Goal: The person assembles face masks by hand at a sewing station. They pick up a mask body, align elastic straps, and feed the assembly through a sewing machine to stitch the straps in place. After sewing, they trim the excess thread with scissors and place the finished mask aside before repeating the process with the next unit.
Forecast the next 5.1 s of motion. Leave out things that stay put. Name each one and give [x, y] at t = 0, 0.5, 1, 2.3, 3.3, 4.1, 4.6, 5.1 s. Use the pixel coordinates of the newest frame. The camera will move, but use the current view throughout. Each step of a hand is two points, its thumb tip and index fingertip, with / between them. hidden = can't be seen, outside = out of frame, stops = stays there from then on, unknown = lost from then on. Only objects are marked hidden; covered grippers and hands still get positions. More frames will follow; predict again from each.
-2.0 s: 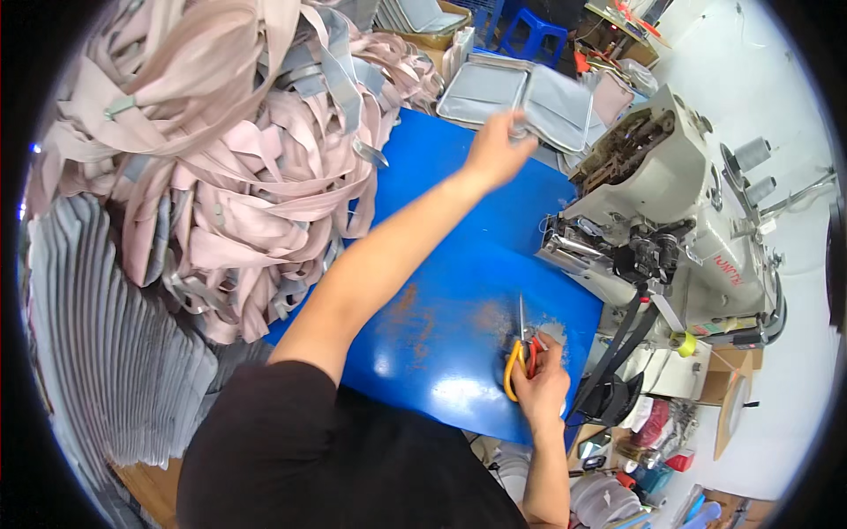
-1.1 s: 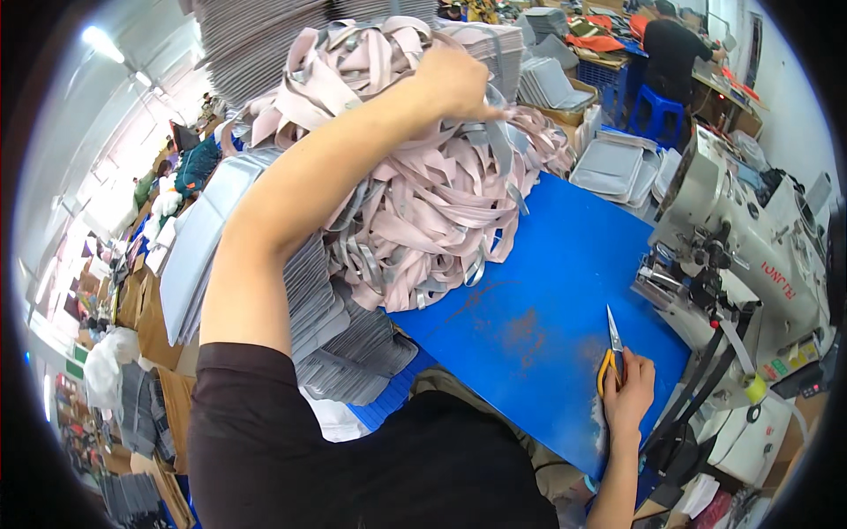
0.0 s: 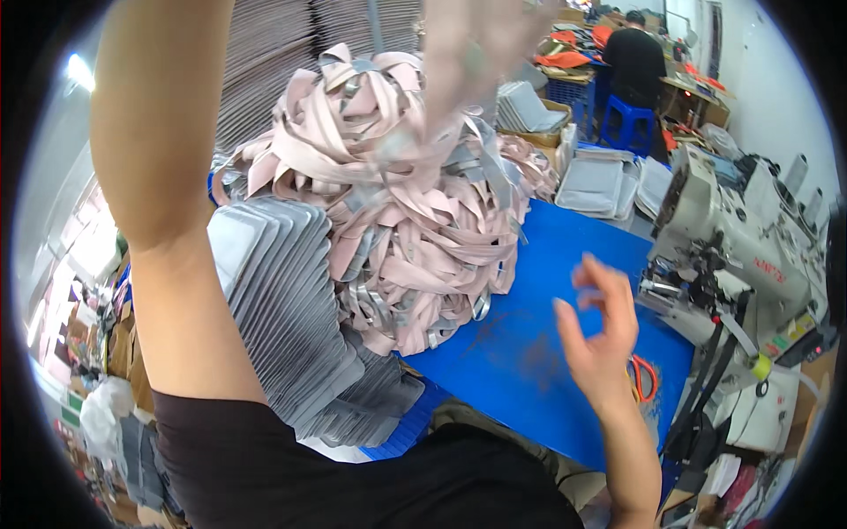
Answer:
pink zipper loop: [470, 60] [554, 328] [556, 332] [589, 326] [594, 328] [592, 318] hidden hidden
gray mesh-pocket panel with pink back: hidden hidden hidden [554, 363] [549, 350] [555, 347] [577, 326] [584, 318]
left hand: outside outside outside [576, 305]/[573, 294] [577, 299]/[571, 289] [584, 287]/[576, 276] [617, 264]/[613, 257] [634, 252]/[632, 250]
right hand: [562, 307]/[586, 259] [562, 383]/[567, 371] [589, 365]/[593, 344] [582, 367]/[591, 364] [591, 366]/[597, 346] [592, 364]/[593, 355] [614, 332]/[612, 319] [631, 313]/[628, 303]

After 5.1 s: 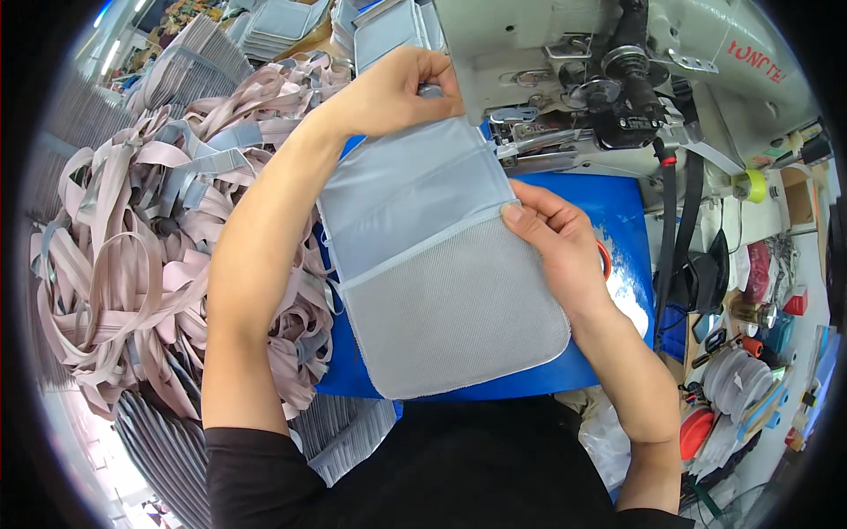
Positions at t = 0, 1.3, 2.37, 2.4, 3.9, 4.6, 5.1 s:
pink zipper loop: hidden [528, 295] [514, 247] [518, 251] [486, 260] [512, 250] [531, 243]
gray mesh-pocket panel with pink back: [437, 258] [417, 192] [370, 213] [371, 217] [434, 137] [414, 266] [483, 260]
left hand: [456, 110]/[452, 108] [416, 301]/[496, 256] [489, 214]/[498, 167] [499, 217]/[501, 170] [404, 196]/[474, 166] [499, 224]/[496, 189] [485, 357]/[516, 310]
right hand: [505, 209]/[494, 187] [521, 250]/[506, 221] [502, 178]/[491, 167] [501, 178]/[490, 166] [510, 218]/[491, 186] [507, 203]/[489, 174] [535, 299]/[517, 256]

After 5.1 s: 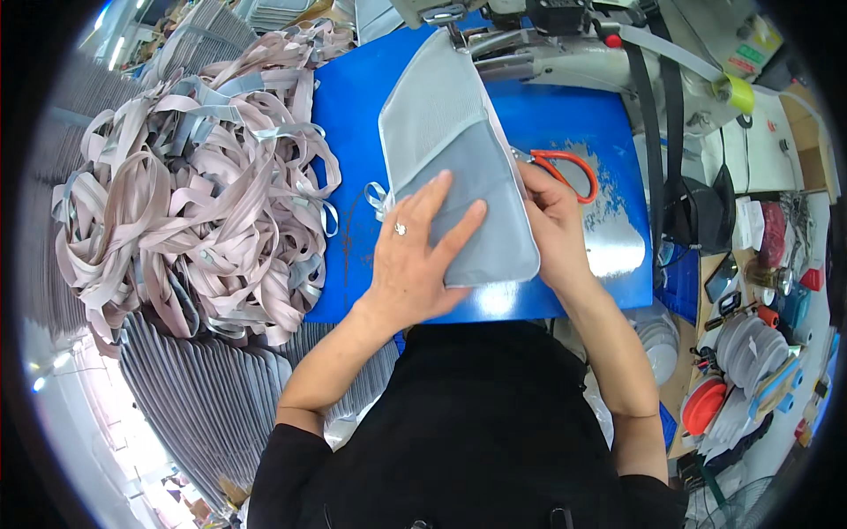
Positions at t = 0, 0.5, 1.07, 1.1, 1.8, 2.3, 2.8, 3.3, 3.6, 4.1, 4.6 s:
pink zipper loop: [503, 145] [526, 237] [467, 202] [466, 196] [436, 133] [463, 230] [498, 168] [463, 159] [459, 125] [446, 125] [457, 107]
gray mesh-pocket panel with pink back: [454, 159] [407, 162] [383, 81] [381, 76] [372, 26] [359, 148] [409, 128] [381, 87] [371, 69] [392, 78] [392, 135]
left hand: [464, 264]/[483, 199] [392, 271]/[468, 235] [369, 160]/[458, 125] [368, 153]/[456, 118] [373, 71]/[428, 52] [477, 118]/[470, 93] [477, 194]/[481, 169] [458, 124]/[468, 102] [441, 89]/[456, 57] [417, 99]/[437, 52] [423, 97]/[434, 54]
right hand: [512, 202]/[491, 159] [524, 256]/[513, 233] [495, 174]/[479, 146] [493, 168]/[477, 141] [472, 99]/[461, 79] [474, 108]/[465, 82] [498, 189]/[488, 170] [475, 120]/[465, 109] [467, 80]/[461, 76] [465, 146]/[441, 105] [456, 95]/[435, 108]

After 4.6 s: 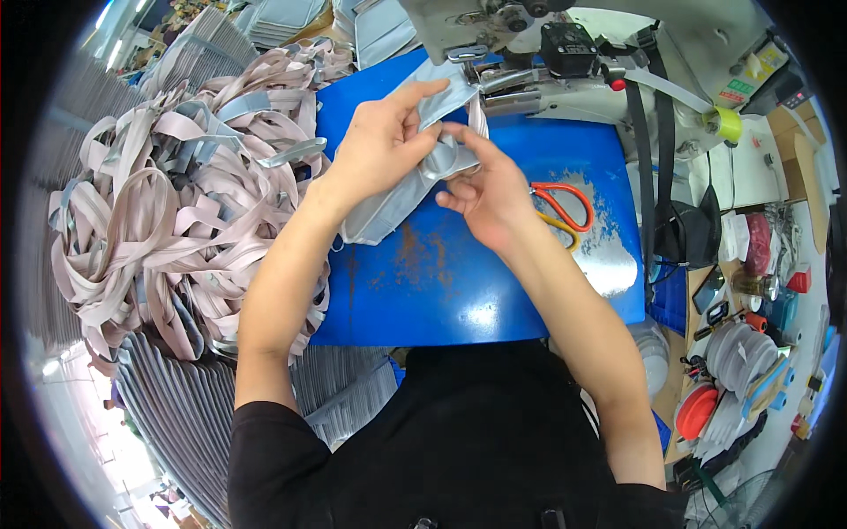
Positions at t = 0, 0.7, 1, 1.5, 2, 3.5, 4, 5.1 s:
gray mesh-pocket panel with pink back: [404, 165] [415, 108] [412, 103] [398, 130] [370, 177] [433, 197] [428, 195] [415, 175]
left hand: [435, 129]/[446, 87] [430, 128]/[447, 90] [423, 135]/[443, 85] [406, 127]/[457, 100] [427, 121]/[460, 96] [339, 184]/[362, 173] [355, 194]/[357, 176] [342, 171]/[343, 149]
right hand: [466, 128]/[444, 139] [507, 174]/[522, 161] [469, 125]/[464, 117] [474, 127]/[476, 117] [475, 116]/[473, 113] [477, 147]/[467, 101] [488, 140]/[474, 110] [609, 87]/[583, 104]

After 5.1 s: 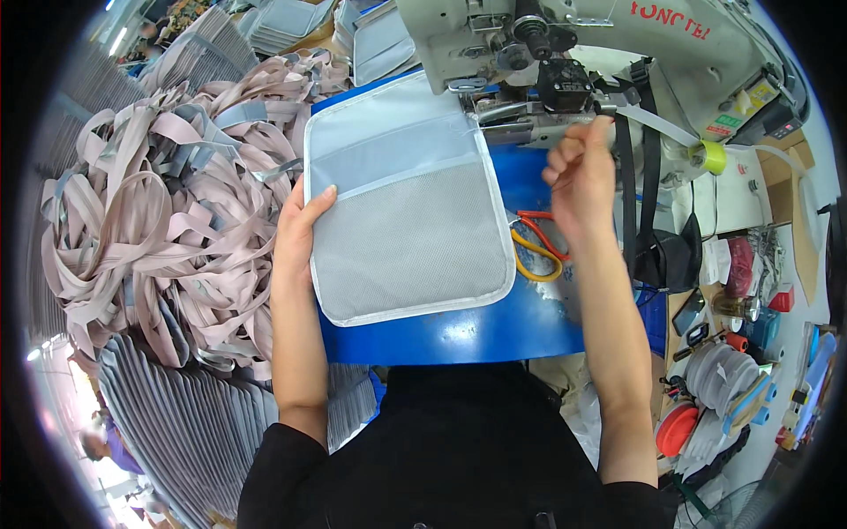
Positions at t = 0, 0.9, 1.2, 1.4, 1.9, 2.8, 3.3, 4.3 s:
red and yellow scissors: [532, 241] [532, 241] [532, 241] [532, 241] [532, 241] [485, 199] [556, 233] [553, 241]
pink zipper loop: hidden hidden hidden hidden hidden [448, 237] [439, 357] [402, 377]
gray mesh-pocket panel with pink back: [404, 198] [397, 178] [392, 138] [382, 128] [395, 149] [388, 190] [419, 291] [389, 325]
left hand: [333, 191]/[335, 168] [328, 183]/[326, 154] [327, 130]/[327, 109] [318, 125]/[324, 108] [347, 173]/[340, 155] [342, 213]/[342, 200] [399, 356]/[424, 329] [145, 452]/[131, 446]
right hand: [598, 120]/[570, 136] [493, 187]/[475, 161] [494, 159]/[482, 143] [764, 110]/[769, 93] unknown

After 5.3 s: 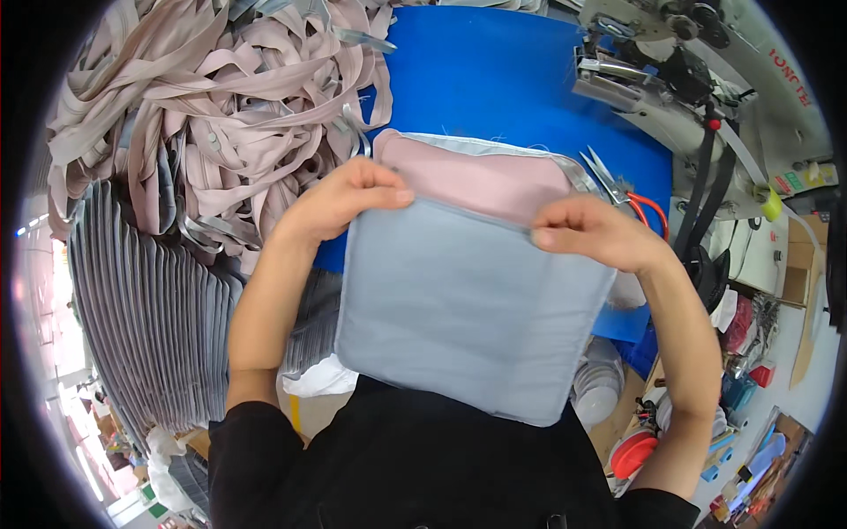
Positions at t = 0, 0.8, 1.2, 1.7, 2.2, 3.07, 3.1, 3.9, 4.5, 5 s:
pink zipper loop: [476, 148] [458, 144] [509, 190] [532, 202] [548, 173] hidden hidden [545, 166] [561, 145] [558, 97]
gray mesh-pocket panel with pink back: [476, 179] [458, 141] [509, 188] [532, 199] hidden hidden hidden [555, 112] [496, 96] [452, 88]
plain gray fabric panel: [470, 307] [461, 235] [478, 268] [490, 264] [506, 243] [501, 125] [503, 123] [534, 32] [502, 25] [505, 27]
left hand: [409, 203]/[403, 218] [402, 149]/[403, 144] [428, 189]/[431, 181] [453, 182]/[445, 175] [478, 138]/[463, 134] [566, 18]/[575, 11] [568, 15]/[578, 7] [553, 96]/[561, 78] [577, 102]/[588, 101] [546, 113]/[544, 82]
right hand: [534, 249]/[539, 254] [513, 179]/[519, 173] [568, 237]/[581, 234] [584, 251]/[614, 253] [594, 240]/[598, 237] [584, 108]/[572, 118] [585, 104]/[572, 114] [568, 118]/[569, 123] [571, 108]/[564, 101] [575, 75]/[568, 80]

